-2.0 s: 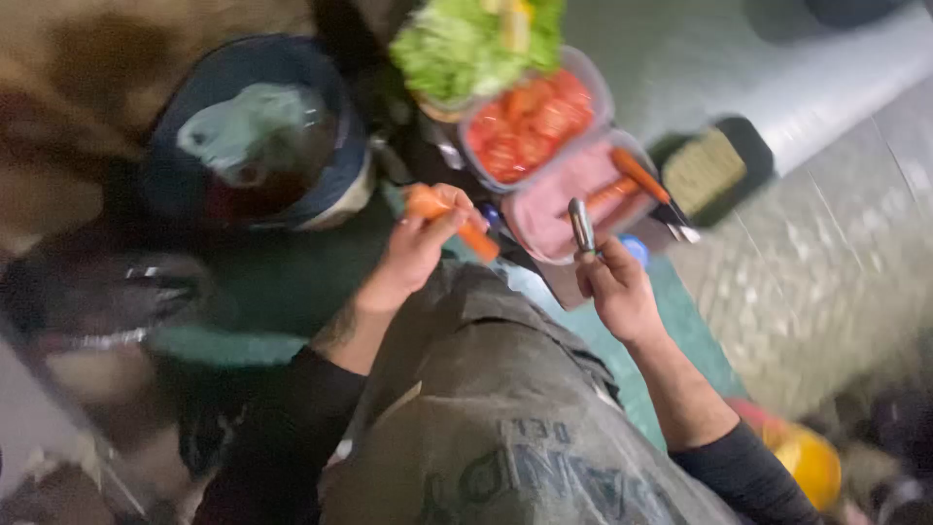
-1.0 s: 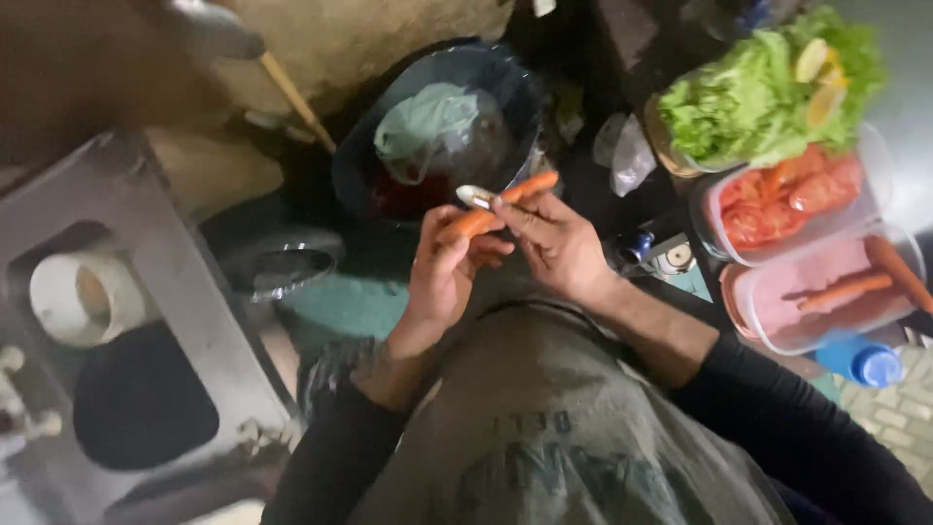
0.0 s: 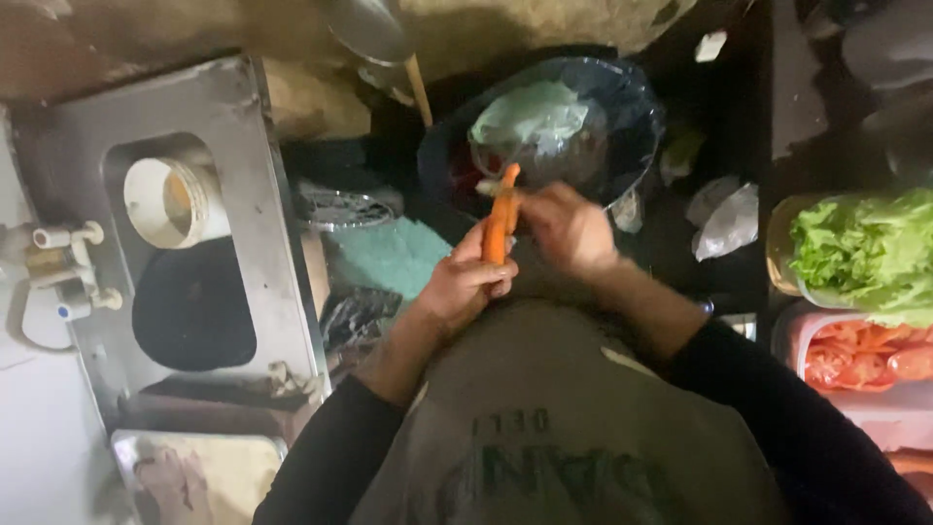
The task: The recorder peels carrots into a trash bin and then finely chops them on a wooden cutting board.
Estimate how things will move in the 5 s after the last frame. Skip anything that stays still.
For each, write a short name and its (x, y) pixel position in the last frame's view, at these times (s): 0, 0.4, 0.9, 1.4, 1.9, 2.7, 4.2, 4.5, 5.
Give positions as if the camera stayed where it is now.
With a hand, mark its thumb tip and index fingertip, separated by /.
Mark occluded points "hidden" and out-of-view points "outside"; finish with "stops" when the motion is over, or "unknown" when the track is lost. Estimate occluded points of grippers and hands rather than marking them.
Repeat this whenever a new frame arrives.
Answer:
long thin carrot: (500, 220) (482, 202) (475, 192) (469, 200) (489, 211) (478, 208) (486, 217) (480, 207) (476, 214)
green-handled metal peeler: (493, 191) (506, 197) (463, 216) (459, 222) (505, 173) (511, 167) (482, 193) (495, 209) (484, 204)
left hand: (504, 269)/(510, 217) (500, 245)/(500, 212) (471, 238)/(474, 231) (471, 243)/(471, 229) (490, 258)/(494, 233) (481, 254)/(477, 212) (485, 256)/(493, 211) (479, 250)/(488, 229) (479, 252)/(486, 222)
right hand: (541, 221)/(519, 201) (535, 219)/(524, 198) (500, 232)/(478, 212) (494, 236)/(472, 218) (531, 195)/(518, 176) (528, 189)/(517, 170) (517, 216)/(497, 195) (523, 226)/(507, 206) (520, 220)/(504, 199)

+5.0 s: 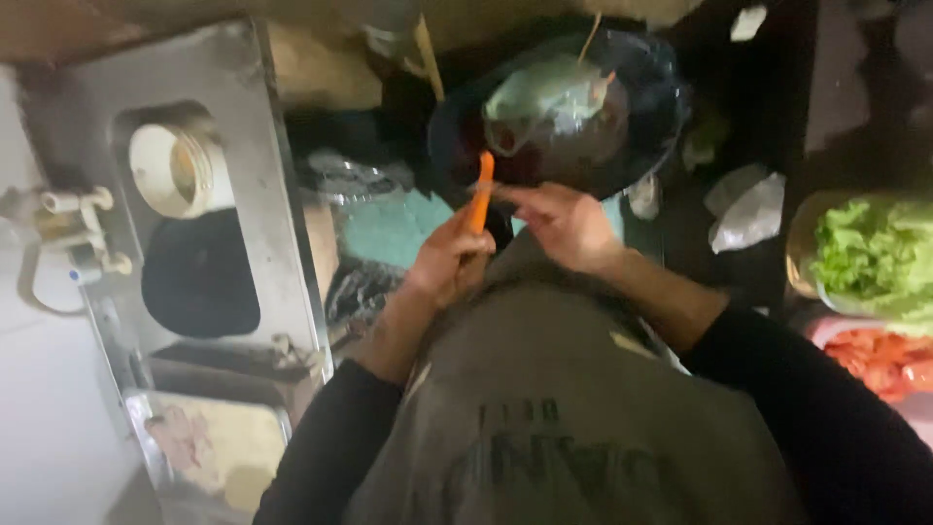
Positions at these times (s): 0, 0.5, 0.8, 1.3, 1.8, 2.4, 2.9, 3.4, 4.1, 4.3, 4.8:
long thin carrot: (480, 200) (488, 214) (482, 200) (473, 196) (478, 193) (479, 212) (484, 219) (489, 224) (492, 177) (494, 186) (488, 206)
green-handled metal peeler: (488, 190) (512, 179) (470, 200) (463, 222) (456, 213) (509, 161) (543, 154) (523, 130) (509, 143) (498, 157) (499, 149)
left hand: (480, 240)/(490, 208) (492, 253)/(485, 213) (485, 243)/(480, 216) (473, 242)/(472, 222) (464, 247)/(465, 220) (473, 256)/(464, 233) (473, 262)/(466, 237) (496, 192)/(514, 188) (495, 191)/(492, 179) (503, 193)/(495, 180) (492, 198)/(499, 200)
right hand: (525, 208)/(510, 185) (537, 199)/(526, 175) (504, 222)/(488, 205) (495, 237)/(474, 216) (501, 233)/(473, 207) (533, 193)/(524, 166) (551, 177)/(552, 153) (530, 166)/(524, 132) (536, 185)/(526, 157) (533, 186)/(519, 155) (528, 193)/(517, 164)

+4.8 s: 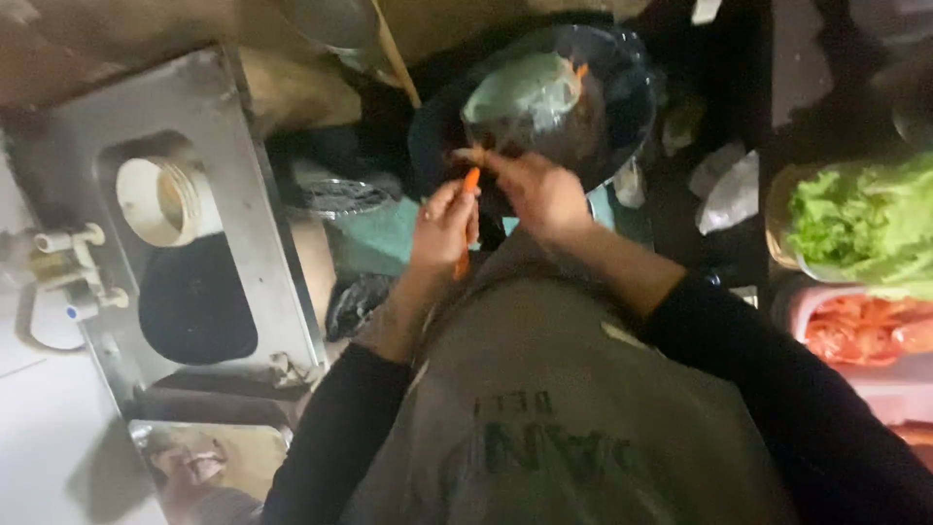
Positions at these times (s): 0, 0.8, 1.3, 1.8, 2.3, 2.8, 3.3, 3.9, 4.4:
long thin carrot: (466, 211) (478, 228) (478, 234) (474, 233) (470, 222) (480, 210) (472, 239) stops
green-handled metal peeler: (469, 156) (535, 133) (473, 195) (464, 204) (463, 205) (506, 157) (463, 206) (476, 185) (470, 186)
left hand: (469, 204)/(477, 205) (443, 218)/(467, 221) (488, 238)/(490, 219) (479, 239)/(477, 241) (482, 238)/(480, 230) (482, 232)/(472, 215) (479, 238)/(488, 221) (485, 238)/(490, 211) (490, 233)/(485, 205)
right hand: (502, 195)/(489, 169) (516, 166)/(506, 153) (524, 218)/(491, 183) (500, 227)/(478, 202) (506, 223)/(479, 199) (517, 193)/(504, 163) (503, 220)/(484, 190) (521, 209)/(499, 182) (512, 204)/(497, 176)

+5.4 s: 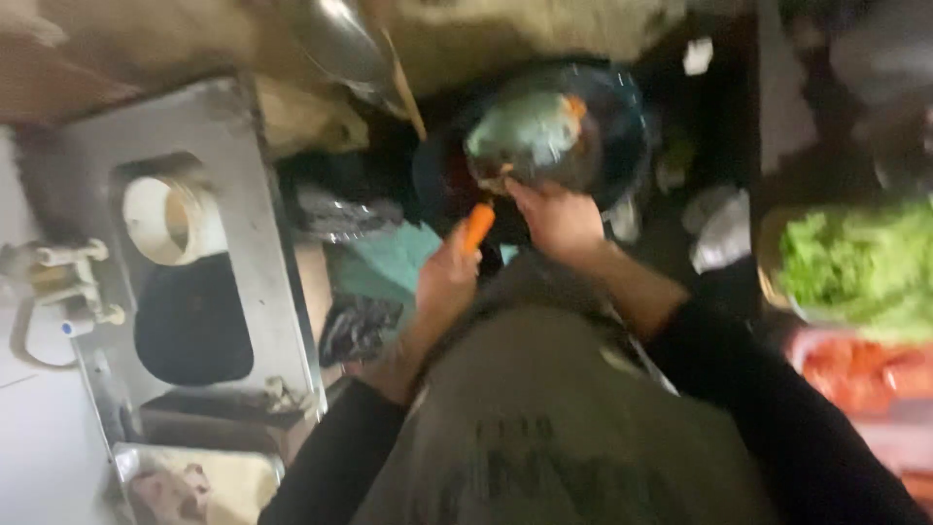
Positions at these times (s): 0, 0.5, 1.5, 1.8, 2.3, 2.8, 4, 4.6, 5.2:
long thin carrot: (475, 230) (480, 234) (515, 242) (542, 270) (566, 262) (555, 263) (495, 250) (477, 258) (425, 209)
green-handled metal peeler: (499, 182) (468, 196) (670, 290) (851, 390) (858, 398) (865, 407) stops
small black-handled knife: hidden hidden hidden hidden hidden hidden (516, 221) (452, 244) hidden
left hand: (477, 256)/(467, 223) (493, 246)/(482, 223) (545, 236)/(523, 261) (576, 262)/(554, 284) (608, 278)/(591, 279) (587, 267)/(572, 275) (472, 280)/(498, 259) (444, 292)/(464, 262) (431, 213)/(433, 179)
right hand: (523, 222)/(503, 194) (506, 218)/(490, 194) (673, 333)/(688, 319) (846, 402)/(879, 408) outside outside (537, 272)/(534, 253) (445, 298)/(483, 283) (459, 197)/(469, 242)

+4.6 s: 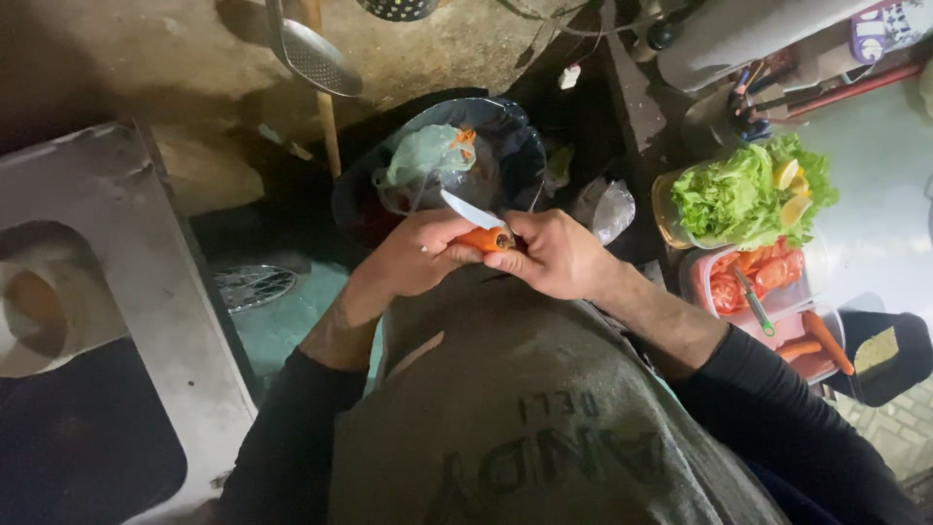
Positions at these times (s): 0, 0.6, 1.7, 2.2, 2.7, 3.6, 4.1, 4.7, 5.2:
long thin carrot: (481, 239) (405, 212) (569, 208) (822, 263) (782, 275) stops
shorter carrot: (827, 341) (827, 341) (827, 341) (827, 341) (827, 341) (767, 279) (622, 189) (503, 196) (448, 237)
green-handled metal peeler: (752, 299) (752, 299) (752, 299) (752, 299) (752, 299) (746, 286) (743, 279) (524, 208) (476, 201)
small black-handled knife: (478, 216) hidden (620, 184) (822, 259) (766, 262) (757, 275) stops
left hand: (484, 260)/(494, 230) (426, 207)/(429, 169) (591, 180)/(595, 167) (695, 240)/(686, 223) (686, 258)/(674, 235) (704, 268)/(711, 225) (612, 218)/(619, 199) (511, 230)/(509, 187) (454, 268)/(454, 235)
right hand: (488, 265)/(510, 248) (448, 188)/(461, 232) (630, 215)/(618, 209) (812, 269)/(803, 281) (763, 284)/(764, 277) (776, 298)/(761, 281) (745, 300)/(750, 285) (547, 240)/(531, 208) (491, 215)/(480, 201)

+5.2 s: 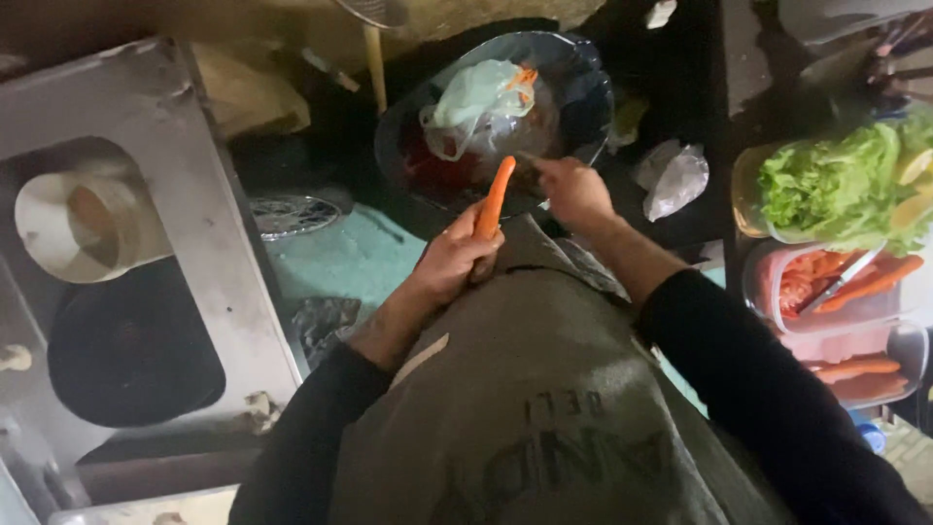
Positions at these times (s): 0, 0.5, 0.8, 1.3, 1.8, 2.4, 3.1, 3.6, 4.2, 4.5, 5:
shorter carrot: (494, 201) (462, 190) (440, 181) (434, 188) (436, 198) (451, 200) (450, 198) (467, 210) (443, 190) (432, 198) (449, 198)
green-handled metal peeler: (529, 162) (495, 147) (419, 214) (431, 182) (460, 159) (479, 149) (444, 200) (476, 146) (426, 224) (475, 147) (478, 139)
left hand: (496, 237)/(500, 199) (470, 229)/(469, 189) (445, 229)/(444, 191) (446, 222)/(432, 186) (453, 234)/(449, 212) (462, 241)/(463, 218) (463, 234)/(458, 215) (468, 247)/(456, 220) (453, 241)/(461, 205) (441, 244)/(450, 204) (473, 232)/(463, 218)
right hand: (544, 180)/(534, 163) (507, 169)/(489, 143) (462, 228)/(440, 210) (464, 204)/(449, 183) (485, 176)/(467, 161) (500, 168)/(492, 151) (481, 218)/(466, 201) (480, 167)/(480, 160) (476, 227)/(444, 213) (497, 172)/(486, 150) (511, 171)/(491, 146)

